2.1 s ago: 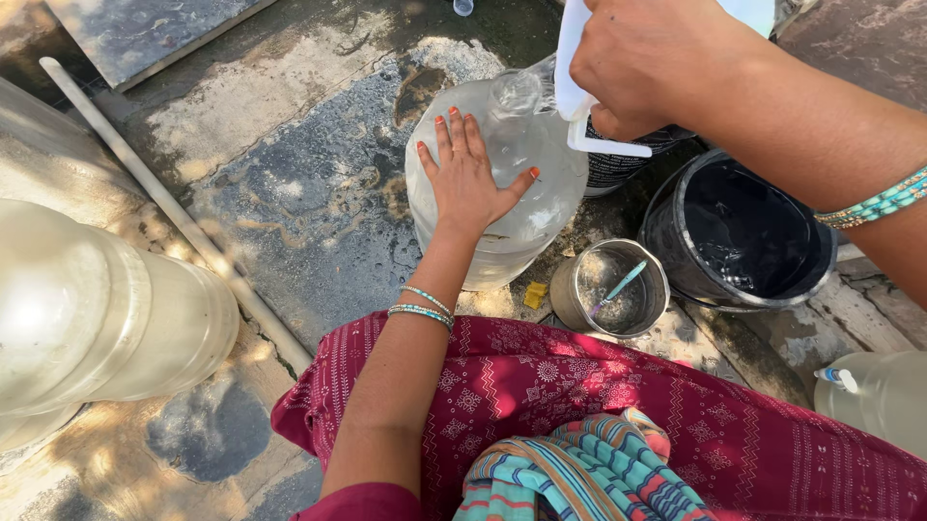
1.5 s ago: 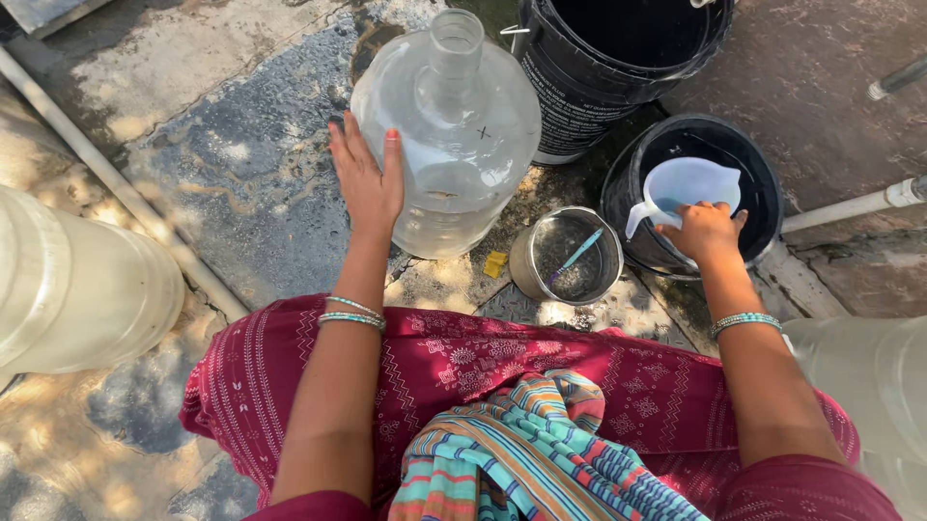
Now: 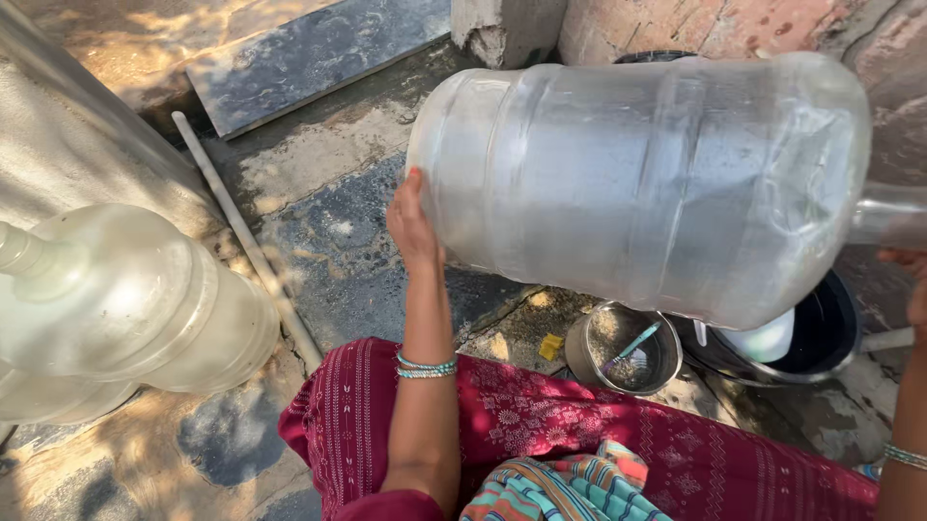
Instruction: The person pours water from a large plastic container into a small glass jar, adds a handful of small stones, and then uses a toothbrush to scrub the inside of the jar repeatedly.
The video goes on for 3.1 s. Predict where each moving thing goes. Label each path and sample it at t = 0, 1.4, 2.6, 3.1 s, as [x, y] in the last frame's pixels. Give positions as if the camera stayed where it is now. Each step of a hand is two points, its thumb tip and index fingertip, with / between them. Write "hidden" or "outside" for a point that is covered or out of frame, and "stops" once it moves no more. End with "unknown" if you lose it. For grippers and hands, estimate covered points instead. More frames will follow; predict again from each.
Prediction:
large clear plastic water jug: [637, 191] [633, 260] [834, 191] [657, 303]
left hand: [411, 175]/[426, 175] [525, 195]/[480, 180] [538, 161]/[520, 114] [549, 207]/[488, 196]
right hand: outside/[871, 229] [833, 296]/[794, 308] outside [887, 318]/[836, 352]

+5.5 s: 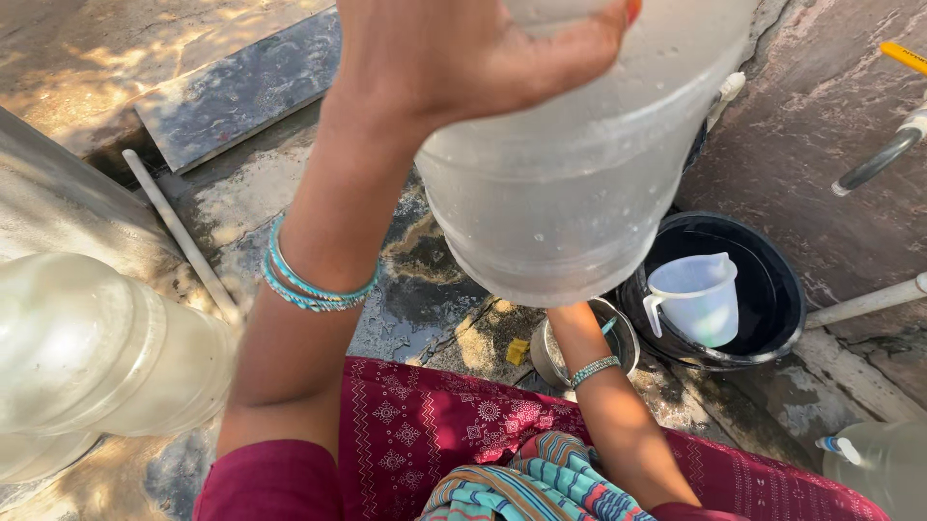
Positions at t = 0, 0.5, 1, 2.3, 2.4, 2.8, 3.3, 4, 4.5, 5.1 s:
large clear plastic water jug: [572, 152] [645, 169] [673, 168] [711, 191] [697, 175] [707, 187] [738, 204] [706, 156] [694, 165] [733, 92]
right hand: [549, 216]/[527, 208] [535, 219]/[515, 210] [556, 246]/[538, 239] [639, 259]/[621, 248] [638, 253]/[620, 242] [639, 255]/[622, 243] [631, 276]/[616, 266] [641, 250]/[625, 238] [628, 266]/[612, 255] [610, 232]/[635, 188]

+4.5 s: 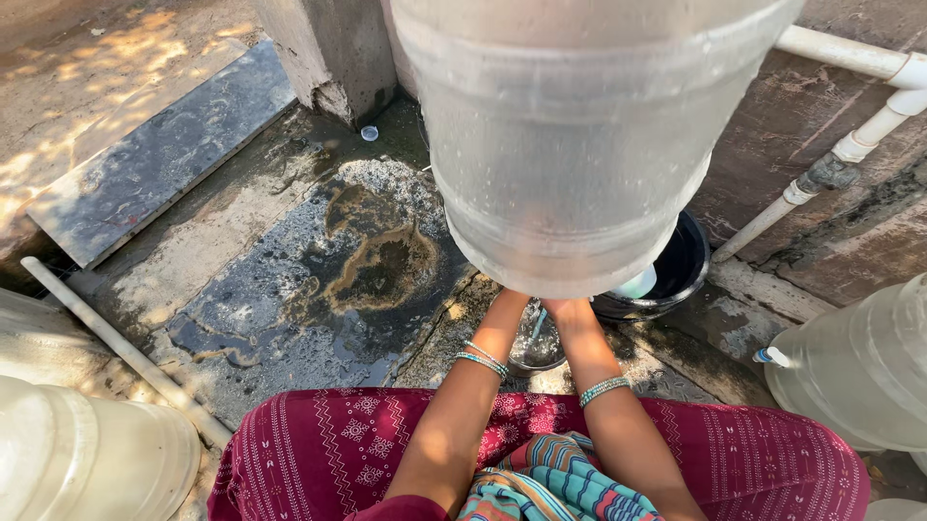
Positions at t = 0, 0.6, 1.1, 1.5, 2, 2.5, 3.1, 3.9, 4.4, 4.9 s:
large clear plastic water jug: [579, 137] [572, 66] [532, 52] [549, 51] [645, 25] [605, 39] [655, 127] [641, 153] [580, 54] [577, 4]
left hand: [564, 246]/[550, 222] [493, 189]/[502, 168] [484, 232]/[502, 214] [490, 247]/[507, 228] [501, 261]/[523, 244] [515, 253]/[531, 243] [501, 263]/[528, 259] [526, 343]/[524, 335] [507, 213]/[530, 196] [506, 254]/[527, 240]
right hand: [544, 242]/[531, 235] [505, 212]/[518, 167] [490, 233]/[504, 195] [521, 209]/[543, 191] [540, 179]/[561, 157] [538, 161]/[560, 137] [552, 198]/[562, 176] [553, 202]/[567, 186] [524, 160]/[543, 124] [526, 163]/[542, 135]

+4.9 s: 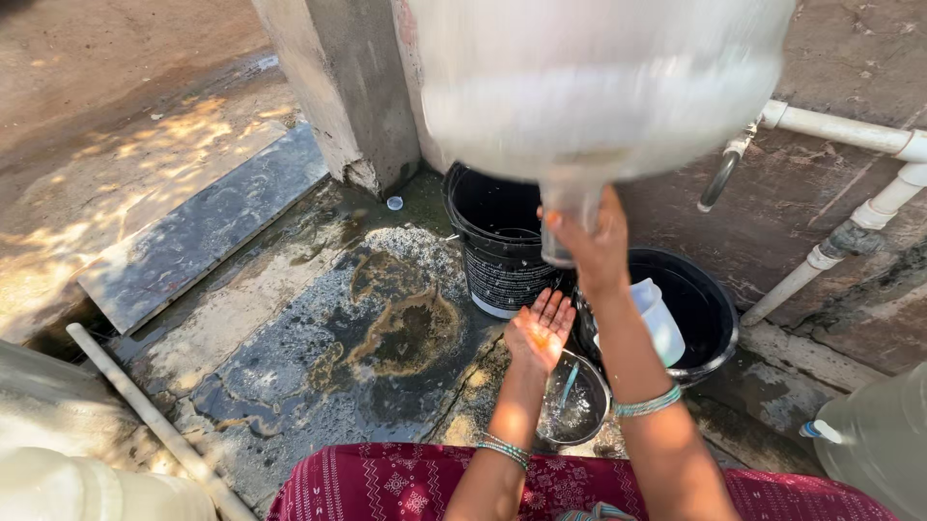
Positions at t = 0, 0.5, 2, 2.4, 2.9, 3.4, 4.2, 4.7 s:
large clear plastic water jug: [601, 80] [623, 84] [332, 181] [622, 178] [561, 174] [575, 176] [367, 198] [650, 204]
left hand: [525, 302]/[546, 287] [511, 313]/[535, 298] [343, 278]/[374, 250] [389, 272]/[406, 218] [350, 263]/[374, 229] [334, 291]/[380, 227] [335, 288]/[373, 258] [394, 306]/[422, 227]
right hand: [554, 219]/[568, 193] [546, 197]/[571, 175] [518, 297]/[519, 280] [490, 316]/[498, 297] [521, 317]/[530, 293] [505, 318]/[518, 291] [529, 310]/[534, 285] [527, 328]/[530, 306]

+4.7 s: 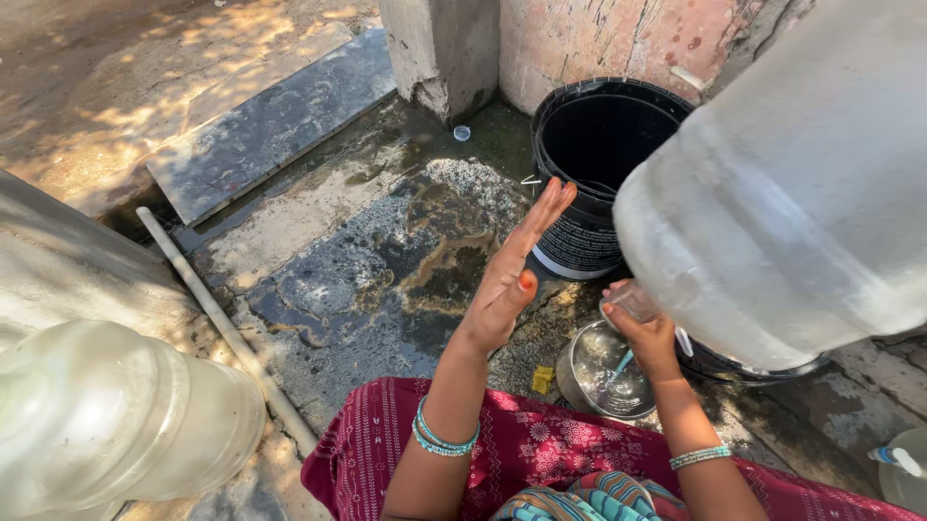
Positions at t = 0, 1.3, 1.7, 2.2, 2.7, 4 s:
large clear plastic water jug: [797, 195] [793, 205] [517, 168] [762, 190] [759, 193] [783, 47]
left hand: [526, 275]/[554, 189] [509, 230]/[536, 180] [410, 237]/[446, 190] [518, 260]/[518, 185] [488, 239]/[485, 186] [548, 254]/[578, 240]
right hand: [613, 309]/[619, 287] [605, 299]/[629, 263] [602, 296]/[625, 261] [579, 300]/[596, 273] [605, 297]/[614, 271] [601, 191]/[604, 167]

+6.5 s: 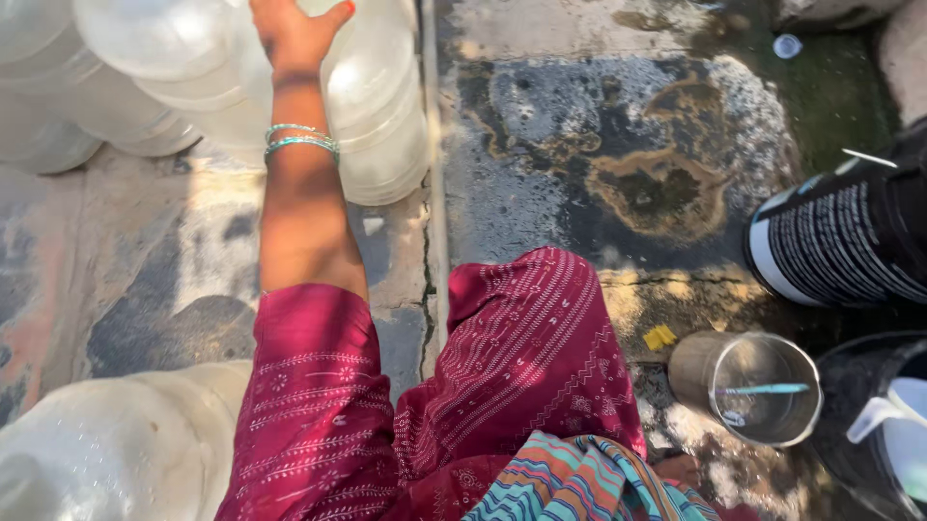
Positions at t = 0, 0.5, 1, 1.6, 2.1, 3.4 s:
large clear plastic water jug: [365, 94] [445, 77] [736, 201] [760, 225] [748, 210] [814, 201]
left hand: outside [457, 44]/[432, 33] [777, 108]/[757, 91] [844, 162]/[819, 136] [836, 170]/[820, 109] [854, 204]/[877, 131]
right hand: [638, 417]/[638, 411] [631, 463]/[630, 460] [644, 391]/[646, 389] [652, 380]/[666, 408] [617, 407]/[629, 417] [739, 329]/[766, 320]

